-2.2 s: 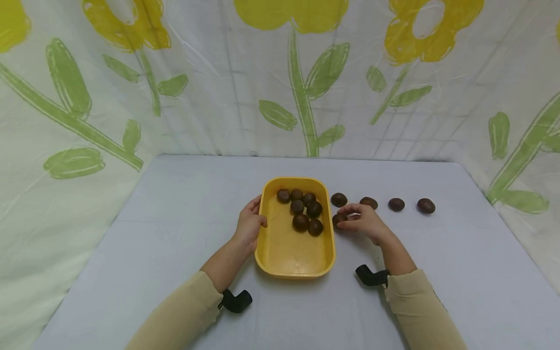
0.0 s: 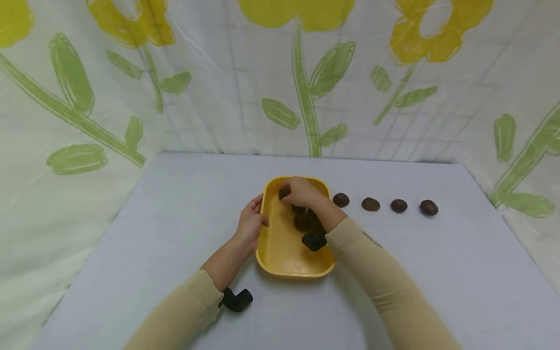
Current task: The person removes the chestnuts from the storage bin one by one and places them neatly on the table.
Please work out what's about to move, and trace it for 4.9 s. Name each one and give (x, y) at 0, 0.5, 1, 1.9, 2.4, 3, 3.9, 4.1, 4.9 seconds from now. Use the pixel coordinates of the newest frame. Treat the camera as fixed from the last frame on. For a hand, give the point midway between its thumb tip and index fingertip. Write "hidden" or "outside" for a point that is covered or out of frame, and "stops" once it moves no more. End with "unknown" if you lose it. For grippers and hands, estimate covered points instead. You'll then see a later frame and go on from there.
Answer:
brown chestnut: (284, 193) (275, 199) (275, 198) (288, 195) (324, 189) (365, 206) (369, 222) (373, 223) (372, 227)
right hand: (277, 195) (269, 203) (267, 203) (281, 202) (317, 191) (354, 208) (364, 224) (366, 226) (363, 220)

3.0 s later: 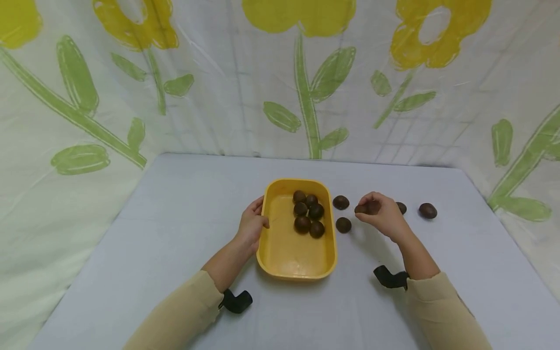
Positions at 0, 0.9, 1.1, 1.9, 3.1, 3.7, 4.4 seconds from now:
brown chestnut: (365, 208) (369, 224) (372, 225) stops
right hand: (354, 211) (364, 226) (366, 228) (362, 223) (288, 192) (284, 201) (293, 199)

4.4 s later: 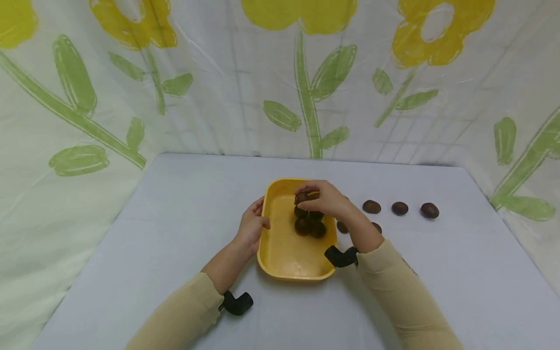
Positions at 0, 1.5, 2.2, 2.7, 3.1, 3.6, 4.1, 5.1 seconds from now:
brown chestnut: (304, 198) (399, 220) (406, 229) stops
right hand: (293, 200) (394, 220) (403, 227) (401, 228) (401, 229) (395, 207) (322, 192) (292, 209)

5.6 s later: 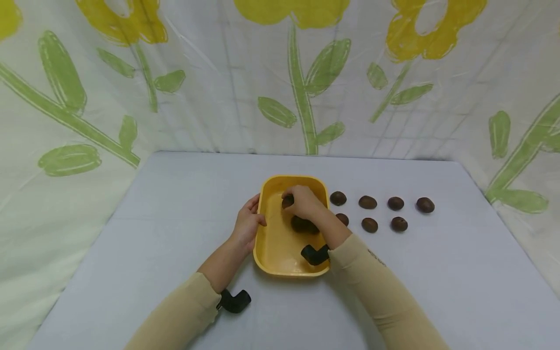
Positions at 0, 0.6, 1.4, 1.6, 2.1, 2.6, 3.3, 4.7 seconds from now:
brown chestnut: (288, 200) (287, 195) (337, 188) (352, 185) (393, 191) (427, 205) (430, 224) hidden
right hand: (280, 204) (277, 197) (329, 187) (344, 184) (387, 189) (420, 203) (425, 221) (380, 189)

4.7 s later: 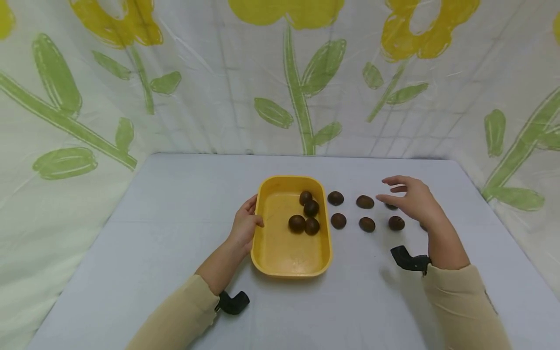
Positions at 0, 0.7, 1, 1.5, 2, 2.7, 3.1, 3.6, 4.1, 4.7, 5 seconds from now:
brown chestnut: (297, 224) (297, 224) (297, 224) (288, 220) (285, 214) (297, 210) (320, 214) (343, 230) (348, 247) (342, 250) (344, 251)
right hand: (377, 189) (287, 201) (278, 210) (280, 223) (277, 219) (287, 213) (311, 215) (334, 231) (339, 248) stops

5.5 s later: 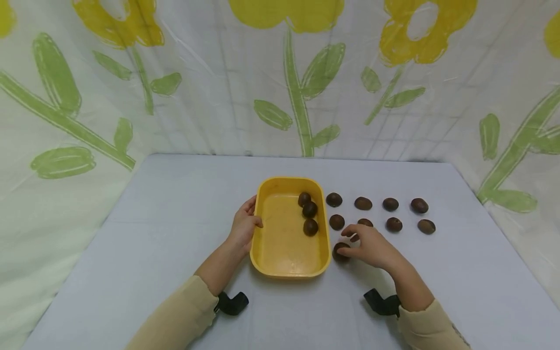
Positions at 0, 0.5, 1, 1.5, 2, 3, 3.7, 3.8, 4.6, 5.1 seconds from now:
brown chestnut: (311, 227) (311, 227) (311, 227) (311, 227) (306, 231) (286, 222) (317, 209) (323, 210) (366, 228) (373, 245)
right hand: (336, 244) (329, 216) (289, 209) (290, 216) (294, 225) (280, 225) (309, 214) (315, 214) (360, 233) (367, 247)

